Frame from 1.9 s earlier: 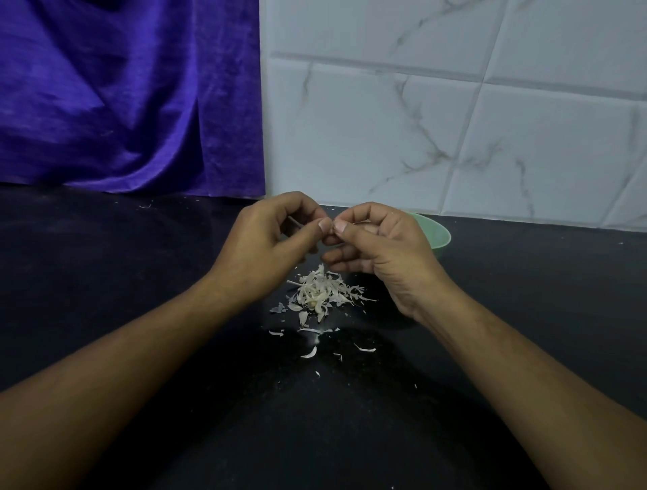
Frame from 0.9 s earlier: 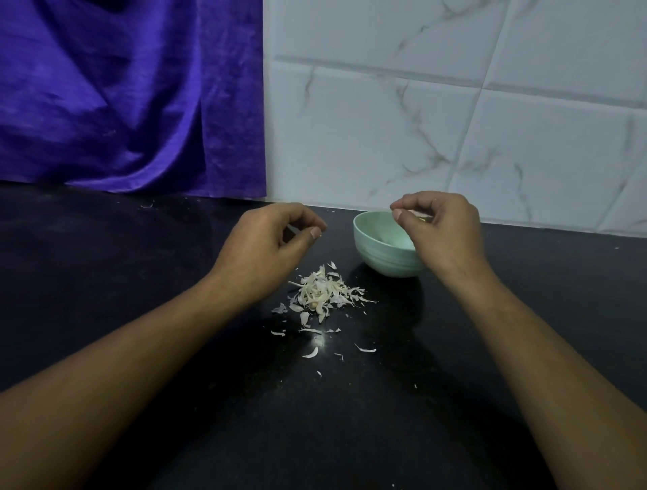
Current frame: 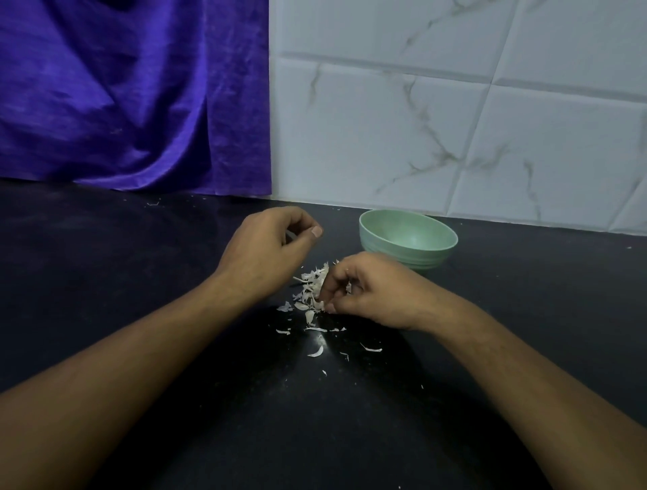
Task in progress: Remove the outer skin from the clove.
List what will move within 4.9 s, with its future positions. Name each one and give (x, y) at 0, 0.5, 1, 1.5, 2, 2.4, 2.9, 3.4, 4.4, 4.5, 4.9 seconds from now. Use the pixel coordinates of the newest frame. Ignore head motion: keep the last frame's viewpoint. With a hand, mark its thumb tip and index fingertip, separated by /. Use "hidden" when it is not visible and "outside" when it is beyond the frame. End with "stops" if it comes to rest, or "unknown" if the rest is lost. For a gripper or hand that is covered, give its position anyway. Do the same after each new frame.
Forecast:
small garlic clove: (323, 305) (328, 286) (333, 266) (340, 253) (339, 248) (337, 239) (335, 232) (327, 225) (341, 236) stops
left hand: (320, 225)/(318, 233) (324, 230)/(321, 238) (336, 238)/(333, 248) (338, 255)/(335, 249) (335, 254)/(334, 247) (331, 246)/(331, 239) (332, 239)/(332, 235) (327, 229)/(325, 225) (337, 238)/(331, 235) (338, 235)/(333, 233) (340, 230)/(336, 232)
right hand: (332, 306)/(324, 304) (337, 309)/(330, 301) (335, 270)/(335, 263) (341, 255)/(343, 260) (346, 258)/(341, 258) (338, 245)/(335, 248) (349, 258)/(344, 258) (335, 253)/(338, 256) (339, 246)/(341, 251) stops

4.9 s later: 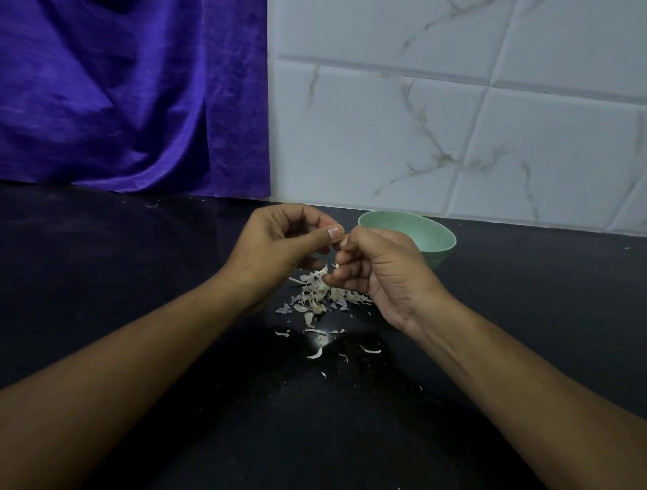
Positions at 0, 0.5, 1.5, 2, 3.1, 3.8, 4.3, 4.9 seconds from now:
small garlic clove: (342, 236) (339, 233) (311, 201) (322, 214) (336, 228) (336, 232) (337, 226) (339, 227)
left hand: (338, 232)/(335, 234) (331, 229)/(334, 224) (310, 201)/(308, 199) (320, 217)/(319, 214) (333, 232)/(328, 228) (330, 230)/(331, 230) (325, 230)/(328, 235) (333, 231)/(337, 219)
right hand: (338, 247)/(339, 250) (337, 241)/(340, 243) (334, 251)/(332, 257) (341, 250)/(353, 252) (341, 232)/(336, 234) (335, 237)/(342, 232) (339, 233)/(336, 225) (343, 235)/(335, 231)

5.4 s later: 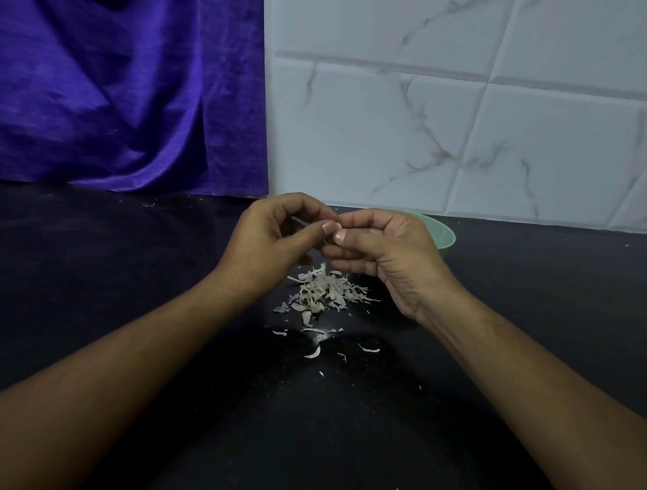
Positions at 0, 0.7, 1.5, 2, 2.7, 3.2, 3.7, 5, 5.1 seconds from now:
small garlic clove: (337, 227) (334, 232) (346, 216) (330, 232) (338, 227) (332, 225) (331, 231) (350, 211) (356, 209)
left hand: (329, 228)/(331, 222) (327, 230)/(326, 227) (331, 233)/(331, 240) (331, 225)/(326, 236) (315, 224)/(329, 227) (332, 229)/(329, 232) (329, 231)/(328, 239) (328, 234)/(331, 235) (330, 238)/(331, 238)
right hand: (337, 239)/(336, 230) (335, 239)/(331, 232) (346, 224)/(339, 212) (336, 240)/(332, 227) (341, 229)/(347, 222) (340, 231)/(338, 223) (335, 236)/(334, 232) (356, 214)/(353, 210) (363, 212)/(362, 206)

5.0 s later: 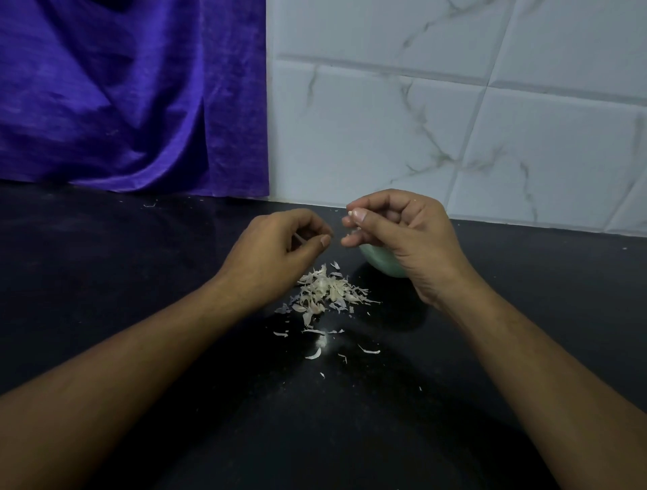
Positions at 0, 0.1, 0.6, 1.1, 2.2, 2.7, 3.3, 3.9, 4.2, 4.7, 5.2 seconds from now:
small garlic clove: hidden hidden hidden hidden (314, 308) (328, 257) (333, 251) (330, 254) (327, 256) (330, 241) (333, 224)
left hand: (329, 236)/(332, 237) (331, 240)/(332, 239) (316, 234)/(331, 232) (299, 218)/(314, 221) (310, 226)/(314, 230) (321, 230)/(322, 242) (332, 247)/(326, 254) (330, 255)/(325, 254) (329, 256)/(324, 255) (330, 258)/(330, 256) (329, 230)/(334, 221)
right hand: (357, 216)/(354, 212) (364, 214)/(363, 208) (416, 210)/(408, 207) (324, 293)/(319, 287) (316, 316)/(310, 305) (327, 260)/(327, 260) (336, 253)/(336, 252) (334, 255)/(332, 259) (332, 257)/(330, 260) (339, 261)/(338, 267) (331, 261)/(330, 261)

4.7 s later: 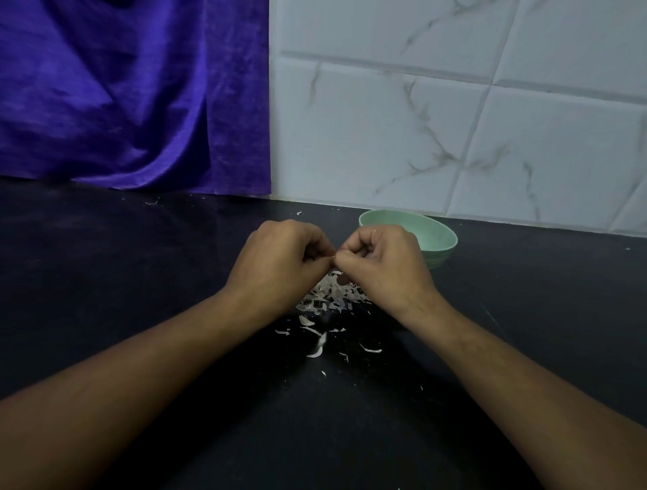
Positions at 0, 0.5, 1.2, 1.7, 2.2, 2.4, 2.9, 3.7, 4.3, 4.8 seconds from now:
small garlic clove: (332, 239) (335, 223) (322, 228) (331, 234) (337, 244) (339, 242) (340, 238) (330, 224) (333, 230) (339, 234)
left hand: (332, 257)/(332, 255) (331, 229)/(336, 220) (319, 223)/(320, 219) (327, 232)/(323, 233) (334, 239)/(329, 239) (337, 240)/(331, 238) (336, 234)/(334, 232) (322, 217)/(322, 218) (328, 224)/(330, 229) (331, 227)/(334, 224)
right hand: (341, 259)/(340, 265) (333, 259)/(332, 260) (342, 244)/(339, 253) (334, 243)/(334, 243) (340, 252)/(336, 256) (336, 249)/(339, 255) (334, 241)/(339, 251) (340, 229)/(330, 233) (339, 235)/(334, 239) (342, 236)/(340, 242)

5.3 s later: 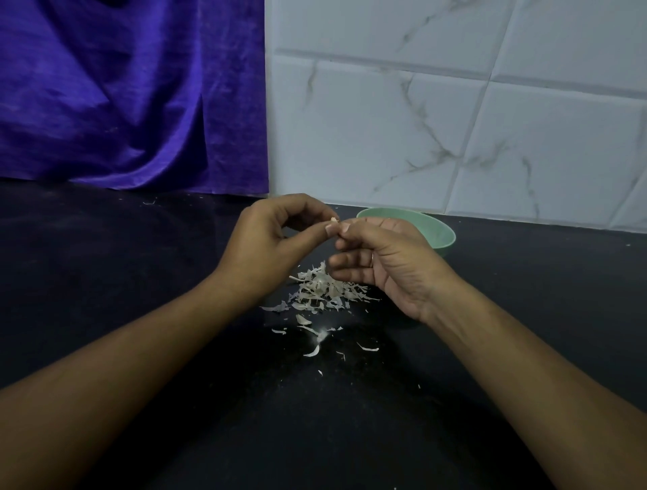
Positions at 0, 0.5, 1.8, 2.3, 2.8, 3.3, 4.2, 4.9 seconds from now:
small garlic clove: (334, 221) (309, 200) (334, 223) (336, 226) (331, 225) (334, 224) (332, 224) (344, 212)
left hand: (333, 226)/(334, 221) (307, 203)/(308, 201) (333, 230)/(329, 227) (328, 226)/(328, 229) (325, 225)/(323, 234) (324, 223)/(330, 233) (324, 227)/(319, 241) (320, 230)/(303, 237)
right hand: (337, 230)/(334, 235) (341, 234)/(339, 238) (340, 234)/(341, 222) (341, 234)/(337, 227) (338, 233)/(328, 220) (339, 229)/(333, 220) (335, 229)/(329, 222) (347, 222)/(344, 214)

